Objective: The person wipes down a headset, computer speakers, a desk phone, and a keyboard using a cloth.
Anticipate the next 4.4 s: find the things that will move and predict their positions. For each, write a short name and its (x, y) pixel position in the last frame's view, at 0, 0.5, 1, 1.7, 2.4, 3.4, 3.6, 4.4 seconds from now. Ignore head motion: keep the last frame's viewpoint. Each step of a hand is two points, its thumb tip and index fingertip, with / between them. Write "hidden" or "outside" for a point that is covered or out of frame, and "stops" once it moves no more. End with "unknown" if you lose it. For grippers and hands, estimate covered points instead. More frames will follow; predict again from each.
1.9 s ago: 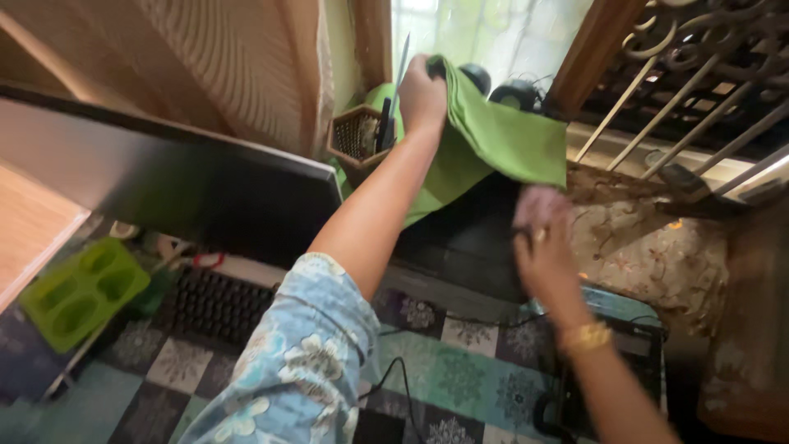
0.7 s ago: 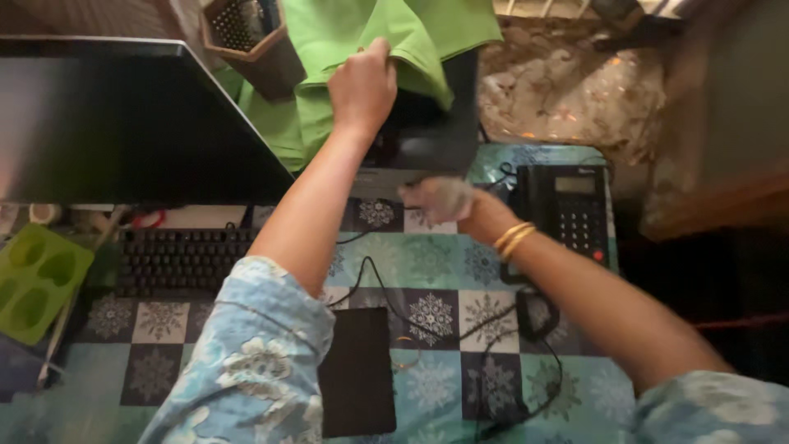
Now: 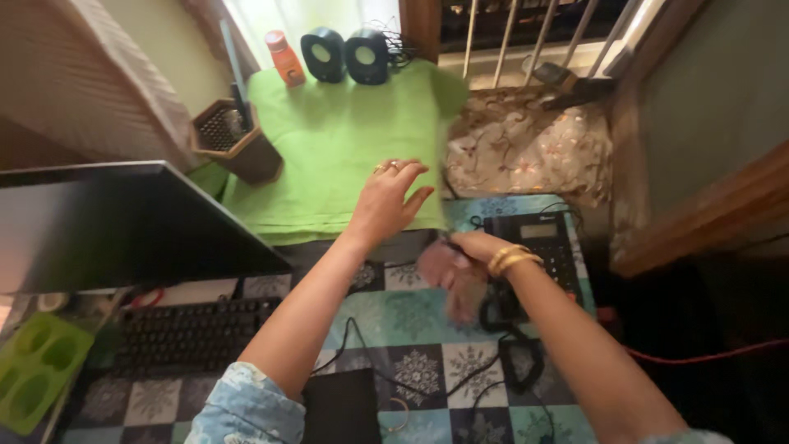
pink wiping cloth: (451, 279) (498, 128) (540, 110) (522, 164) (511, 318) (566, 274) (586, 266) (537, 230)
left hand: (432, 199)/(425, 177) (442, 173)/(435, 154) (440, 161)/(428, 136) (449, 182)/(442, 162) (493, 306)/(483, 282) (523, 250)/(521, 252) (546, 273)/(544, 269) (510, 284)/(489, 235)
right hand: (453, 233)/(453, 251) (500, 139)/(515, 109) (521, 120)/(523, 106) (548, 151)/(544, 147) (521, 315)/(506, 307) (604, 277)/(606, 269) (623, 260)/(629, 254) (528, 259)/(522, 228)

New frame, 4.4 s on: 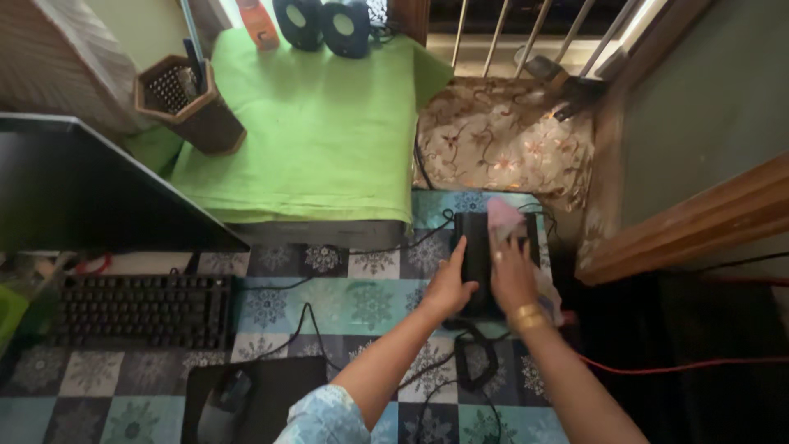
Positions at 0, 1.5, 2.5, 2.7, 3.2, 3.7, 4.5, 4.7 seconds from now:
pink wiping cloth: (508, 234) (512, 283) (529, 367) (519, 359) (537, 285) (529, 310) (560, 340) (564, 301)
black desk phone: (491, 263) (491, 263) (491, 263) (491, 263) (491, 263) (491, 263) (499, 258) (504, 229)
left hand: (475, 288)/(459, 236) (472, 288)/(455, 237) (481, 290)/(468, 241) (480, 291)/(466, 242) (479, 294)/(465, 244) (482, 288)/(465, 240) (487, 270)/(455, 251) (481, 233)/(455, 215)
right hand: (496, 263)/(493, 231) (505, 306)/(505, 287) (523, 343)/(526, 300) (522, 339)/(529, 298) (539, 266)/(546, 251) (522, 313)/(524, 310) (606, 319)/(594, 304) (598, 281)/(596, 268)

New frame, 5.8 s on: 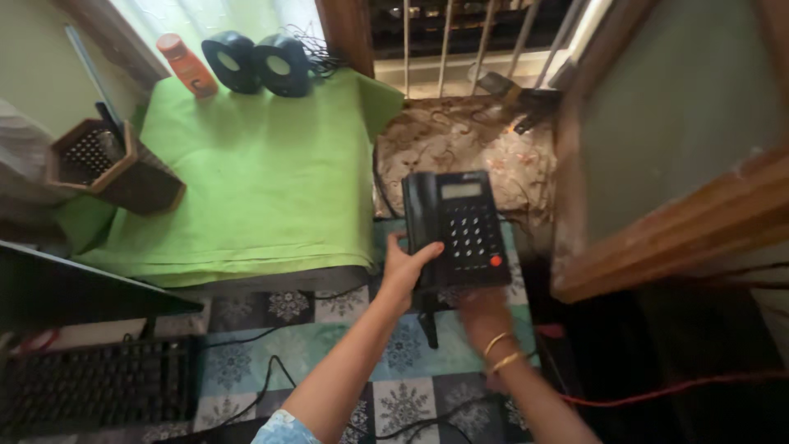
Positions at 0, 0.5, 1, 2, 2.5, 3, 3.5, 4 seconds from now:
pink wiping cloth: (475, 302) (574, 325) outside outside outside outside outside outside
black desk phone: (457, 229) (457, 260) (467, 257) stops
left hand: (440, 245)/(414, 232) (448, 277)/(416, 256) (442, 307)/(412, 272) outside outside outside outside outside
right hand: (475, 293)/(476, 273) (595, 335)/(596, 319) (576, 420)/(586, 417) outside outside outside outside outside

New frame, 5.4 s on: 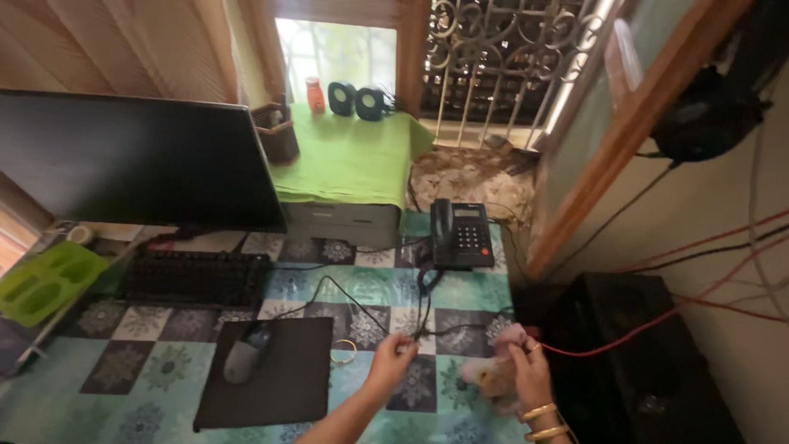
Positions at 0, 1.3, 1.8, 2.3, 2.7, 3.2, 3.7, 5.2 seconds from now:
pink wiping cloth: (497, 368) (477, 313) (439, 292) (401, 197) (448, 262) (506, 301) (463, 310) (475, 320)
black neckband earphones: (419, 314) (361, 164) stops
gold bangle: (343, 352) (351, 367) (355, 264) (359, 163) (355, 173) stops
left hand: (417, 349)/(413, 347) (357, 365)/(358, 360) (365, 183)/(364, 185) (370, 166)/(365, 159) (447, 226)/(449, 223) (446, 266)/(434, 256) (457, 257)/(438, 253) (458, 259)/(436, 251)
right hand: (514, 347)/(512, 337) (504, 285)/(502, 280) (453, 258)/(452, 254) (411, 166)/(418, 162) (468, 262)/(478, 239) (516, 275)/(516, 268) (457, 337)/(448, 317) (456, 340)/(458, 324)

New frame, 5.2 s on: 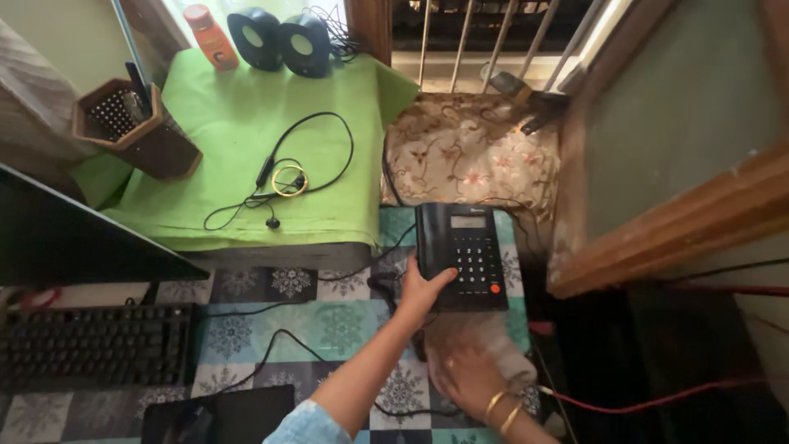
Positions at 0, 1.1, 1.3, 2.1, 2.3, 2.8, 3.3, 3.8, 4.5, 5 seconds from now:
pink wiping cloth: (475, 348) outside (425, 403) (374, 328) (371, 365) (327, 301) (354, 267) (368, 273) (341, 293) (364, 296)
grey wired computer mouse: (191, 427) (191, 427) (191, 427) (191, 427) (213, 421) (311, 341) hidden hidden hidden hidden
left hand: (454, 274)/(425, 251) (441, 345)/(435, 342) (426, 343)/(427, 338) (264, 410)/(241, 368) outside/(189, 400) (321, 347)/(327, 314) (347, 275)/(374, 255) (333, 282)/(360, 249) (308, 309)/(367, 261) (334, 300)/(361, 263)
right hand: (451, 377)/(454, 351) outside (405, 393)/(406, 369) (365, 337)/(359, 315) (370, 362)/(368, 348) (331, 340)/(325, 311) (340, 295)/(328, 274) (380, 318)/(394, 272) (364, 333)/(359, 285) (385, 319)/(389, 275)

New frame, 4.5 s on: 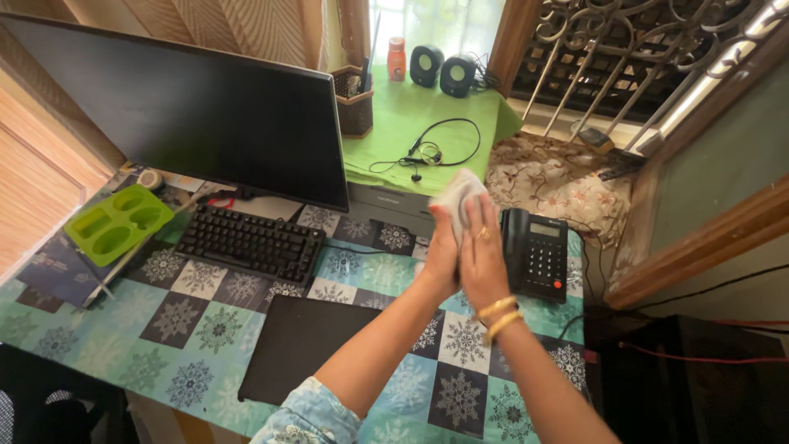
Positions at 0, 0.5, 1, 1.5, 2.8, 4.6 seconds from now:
pink wiping cloth: (459, 200) (467, 215) (516, 258) (469, 300) (531, 295) (405, 256)
grey wired computer mouse: hidden hidden (506, 234) (500, 218) (513, 233) (472, 259)
left hand: (433, 207)/(469, 198) (447, 210)/(464, 200) (501, 226)/(499, 210) (511, 228)/(479, 204) (523, 252)/(498, 219) (471, 280)/(452, 246)
right hand: (468, 232)/(472, 197) (482, 230)/(487, 207) (533, 210)/(508, 208) (493, 255)/(473, 251) (542, 327)/(534, 319) (400, 271)/(407, 255)

